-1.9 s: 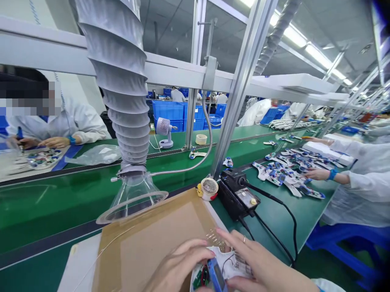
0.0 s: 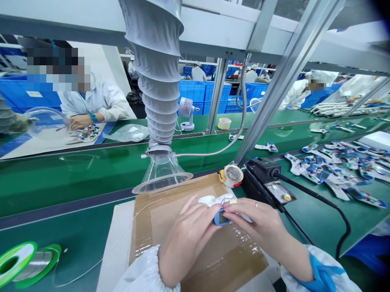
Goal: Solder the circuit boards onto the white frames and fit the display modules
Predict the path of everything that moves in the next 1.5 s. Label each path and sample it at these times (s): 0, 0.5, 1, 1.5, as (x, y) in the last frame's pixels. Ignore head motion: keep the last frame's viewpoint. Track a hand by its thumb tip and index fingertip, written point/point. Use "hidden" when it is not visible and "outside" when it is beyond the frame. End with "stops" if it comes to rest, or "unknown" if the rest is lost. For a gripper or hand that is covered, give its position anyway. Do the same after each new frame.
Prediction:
white thermometer frame with blue display: (218, 213) (217, 212) (209, 221) (207, 224)
left hand: (219, 223)/(225, 210) (219, 220)/(224, 207) (200, 206)/(213, 199) (200, 209)/(217, 204)
right hand: (229, 215)/(223, 212) (230, 224)/(222, 213) (227, 226)/(215, 220) (225, 226)/(213, 221)

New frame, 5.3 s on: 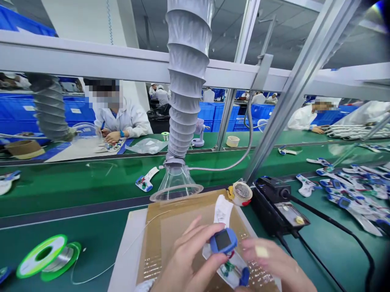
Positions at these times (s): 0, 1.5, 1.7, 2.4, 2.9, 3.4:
white thermometer frame with blue display: (224, 243) (211, 232) (212, 234) (214, 238) (211, 243) (210, 245)
left hand: (225, 253)/(227, 229) (214, 245)/(212, 210) (214, 244)/(217, 214) (202, 231)/(203, 215) (202, 229)/(217, 223) (209, 240)/(218, 232)
right hand: (246, 280)/(248, 249) (225, 249)/(217, 232) (223, 235)/(220, 236) (234, 244)/(222, 237) (228, 247)/(215, 239) (226, 251)/(213, 242)

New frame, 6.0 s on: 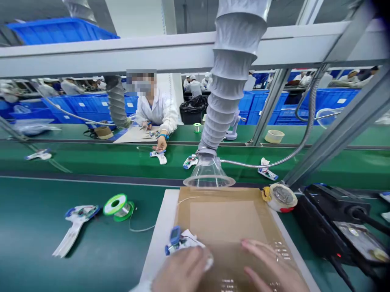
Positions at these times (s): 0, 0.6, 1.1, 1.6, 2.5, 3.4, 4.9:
white thermometer frame with blue display: (185, 245) (209, 258) (225, 233) (227, 232) (234, 233) (234, 238) hidden
left hand: (201, 262)/(210, 250) (214, 259)/(219, 248) (228, 239)/(230, 227) (234, 238)/(237, 226) (237, 239)/(236, 214) (228, 223)/(243, 222) unknown

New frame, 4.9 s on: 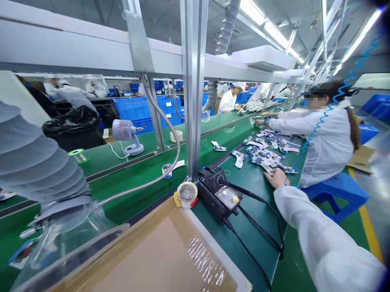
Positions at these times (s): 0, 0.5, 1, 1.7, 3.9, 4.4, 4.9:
white thermometer frame with blue display: (269, 170) (253, 200) outside outside outside outside outside

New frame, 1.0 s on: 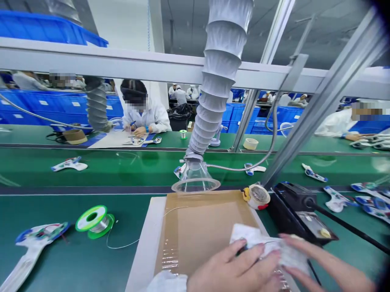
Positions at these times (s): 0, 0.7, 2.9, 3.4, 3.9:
white thermometer frame with blue display: (265, 248) (224, 233) (236, 216) (235, 225) (224, 232)
left hand: (263, 287)/(281, 279) (225, 239)/(230, 218) unknown

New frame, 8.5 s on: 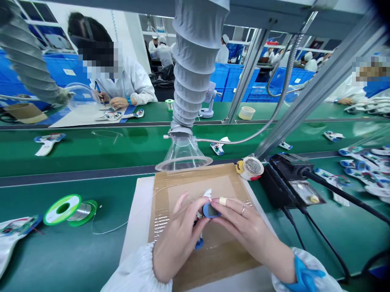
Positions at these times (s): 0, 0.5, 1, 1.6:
white thermometer frame with blue display: (206, 214) (207, 215) (212, 211) (214, 219)
right hand: (220, 218)/(210, 202) (225, 220)/(216, 207) (225, 212)/(222, 217) (232, 218)/(224, 213)

